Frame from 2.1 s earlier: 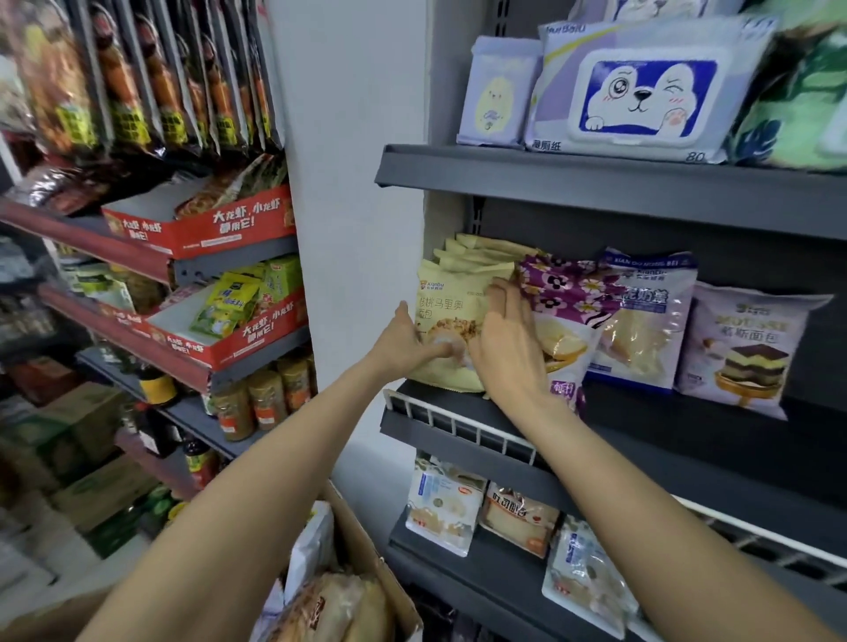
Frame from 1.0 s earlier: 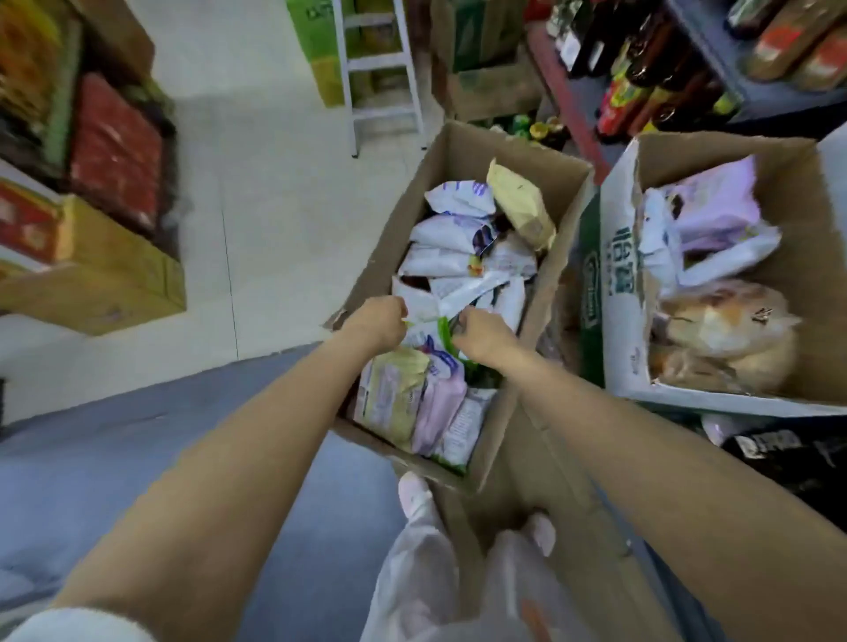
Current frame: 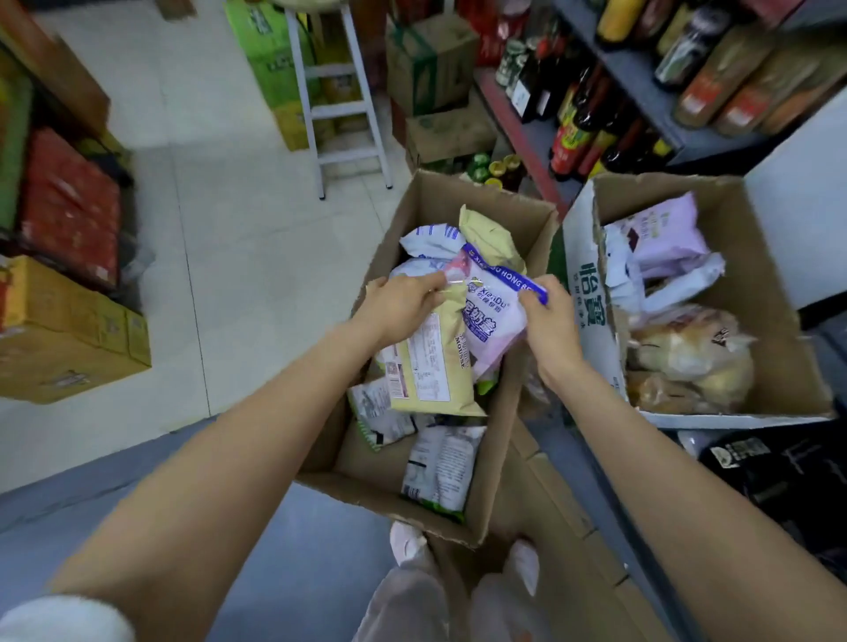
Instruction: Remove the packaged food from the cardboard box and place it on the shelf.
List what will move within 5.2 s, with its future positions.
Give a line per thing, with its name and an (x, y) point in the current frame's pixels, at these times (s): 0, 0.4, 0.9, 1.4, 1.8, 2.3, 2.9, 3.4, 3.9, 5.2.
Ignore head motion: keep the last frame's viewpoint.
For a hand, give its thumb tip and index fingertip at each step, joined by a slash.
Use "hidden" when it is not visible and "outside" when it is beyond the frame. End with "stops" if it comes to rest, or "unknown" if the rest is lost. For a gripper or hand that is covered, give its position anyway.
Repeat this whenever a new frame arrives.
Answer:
yellow mousse cake packet: (431, 360) (565, 255) outside outside hidden outside outside outside outside outside
purple taro bread packet: (492, 312) (705, 178) outside outside outside outside outside outside hidden hidden
left hand: (440, 288)/(438, 287) (638, 130)/(623, 150) outside unknown
right hand: (522, 294)/(520, 296) (770, 120)/(778, 131) outside unknown

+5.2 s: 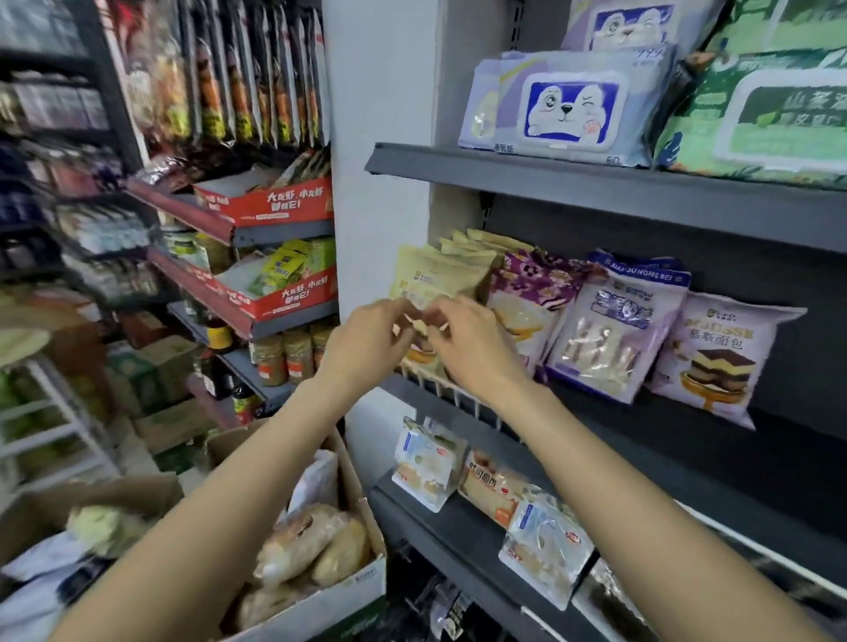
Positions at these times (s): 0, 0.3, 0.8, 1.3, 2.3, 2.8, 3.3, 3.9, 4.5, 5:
white Molafei blueberry toast packet: hidden (43, 555) (43, 555) (43, 555) (14, 594) outside outside (220, 444) (837, 420) (809, 357)
white toast packet with navy edge: hidden (12, 598) (12, 598) (12, 598) outside outside outside (80, 528) outside outside
left hand: (408, 321)/(418, 313) (165, 440)/(168, 443) outside (15, 618)/(43, 554) outside outside outside (167, 367)/(260, 400) outside/(804, 380) (796, 339)/(746, 316)
right hand: (430, 322)/(423, 311) (182, 447)/(185, 446) (17, 627)/(41, 610) (27, 623)/(80, 561) outside/(60, 638) outside outside (283, 409)/(324, 407) outside outside

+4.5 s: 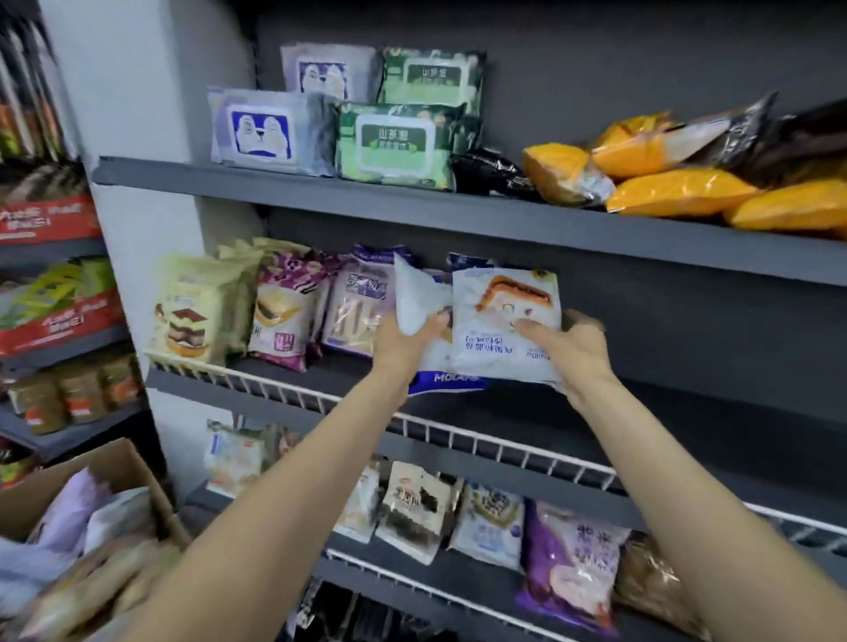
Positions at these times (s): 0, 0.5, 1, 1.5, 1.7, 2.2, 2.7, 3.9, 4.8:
white Molafei blueberry toast packet: (426, 324) (447, 299) (447, 303) (473, 316) (493, 328) (506, 334) (512, 329) stops
white toast packet with navy edge: (506, 324) (528, 292) (504, 302) (511, 302) (530, 276) (530, 276) (530, 276) hidden hidden
left hand: (445, 315)/(426, 308) (443, 287)/(426, 278) (438, 292)/(426, 282) (465, 304)/(458, 298) (484, 312)/(475, 312) (485, 324)/(481, 288) (395, 319)/(391, 306) outside outside
right hand: (512, 323)/(529, 318) (521, 296)/(508, 294) (504, 342)/(502, 293) (522, 293)/(516, 285) (514, 313)/(524, 298) (528, 345)/(534, 290) (433, 323)/(411, 317) outside outside

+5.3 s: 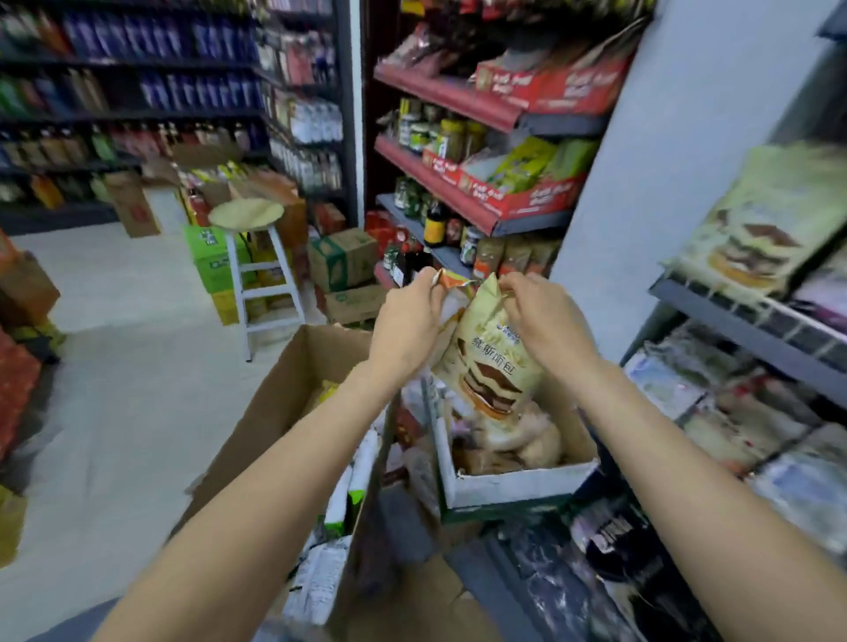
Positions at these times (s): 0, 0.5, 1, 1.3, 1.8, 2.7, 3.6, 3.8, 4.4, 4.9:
yellow mousse cake packet: (492, 351) outside outside outside outside outside stops
white and gold toast packet: (447, 318) outside outside outside outside outside outside outside stops
left hand: (438, 280)/(434, 297) outside outside outside outside outside outside outside (404, 366)/(393, 371) (289, 440)/(291, 438)
right hand: (510, 296)/(500, 285) outside outside outside outside outside outside outside (438, 372)/(429, 370) (334, 426)/(332, 411)

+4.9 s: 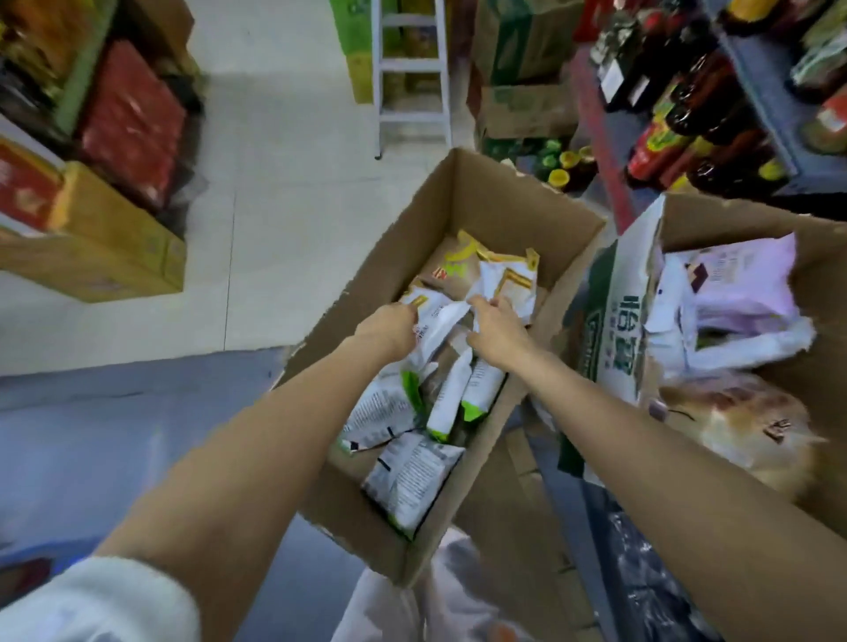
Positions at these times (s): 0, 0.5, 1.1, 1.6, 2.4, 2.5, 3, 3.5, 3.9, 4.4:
white and gold toast packet: (437, 322) (422, 318) (465, 279) outside hidden hidden hidden hidden hidden hidden
K17 pineapple bun packet: hidden (402, 370) (411, 347) (697, 559) hidden hidden hidden hidden hidden hidden
left hand: (406, 328)/(409, 320) (381, 346)/(385, 342) (391, 304)/(398, 305) (696, 330)/(672, 324) unknown
right hand: (468, 329)/(469, 301) (442, 338)/(447, 317) (480, 273)/(460, 283) outside unknown

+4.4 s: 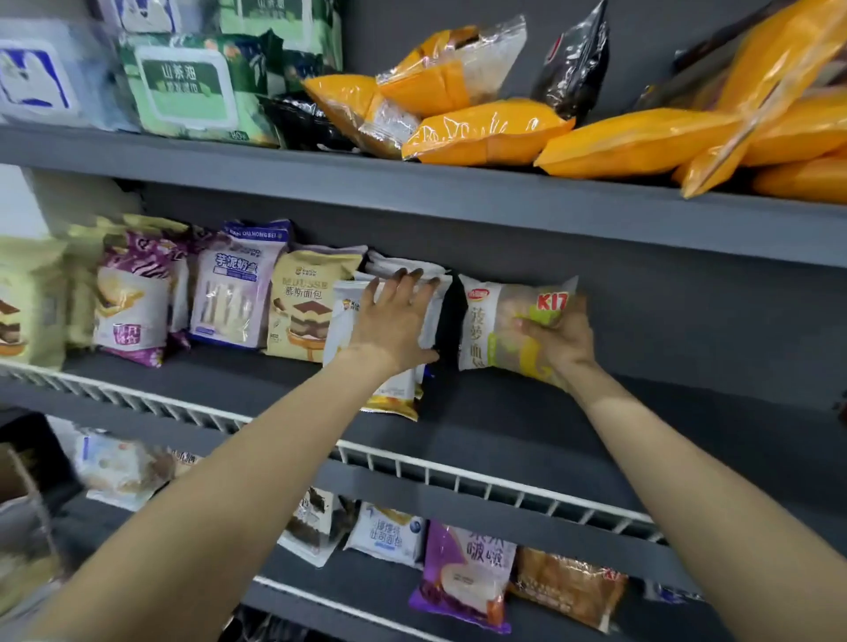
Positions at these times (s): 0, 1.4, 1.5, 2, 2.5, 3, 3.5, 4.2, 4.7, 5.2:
K17 pineapple bun packet: (516, 328) (491, 333) stops
green and white chocolate bread packet: outside outside outside outside outside outside outside outside outside (295, 396)
green and white chocolate bread packet: outside outside outside outside outside outside outside outside outside (362, 276)
left hand: (440, 347)/(432, 270) (17, 433)/(24, 430) outside outside outside outside outside outside outside (271, 314)/(279, 322)
right hand: (513, 316)/(550, 300) (42, 407)/(29, 409) outside outside outside outside outside outside outside (332, 278)/(417, 297)

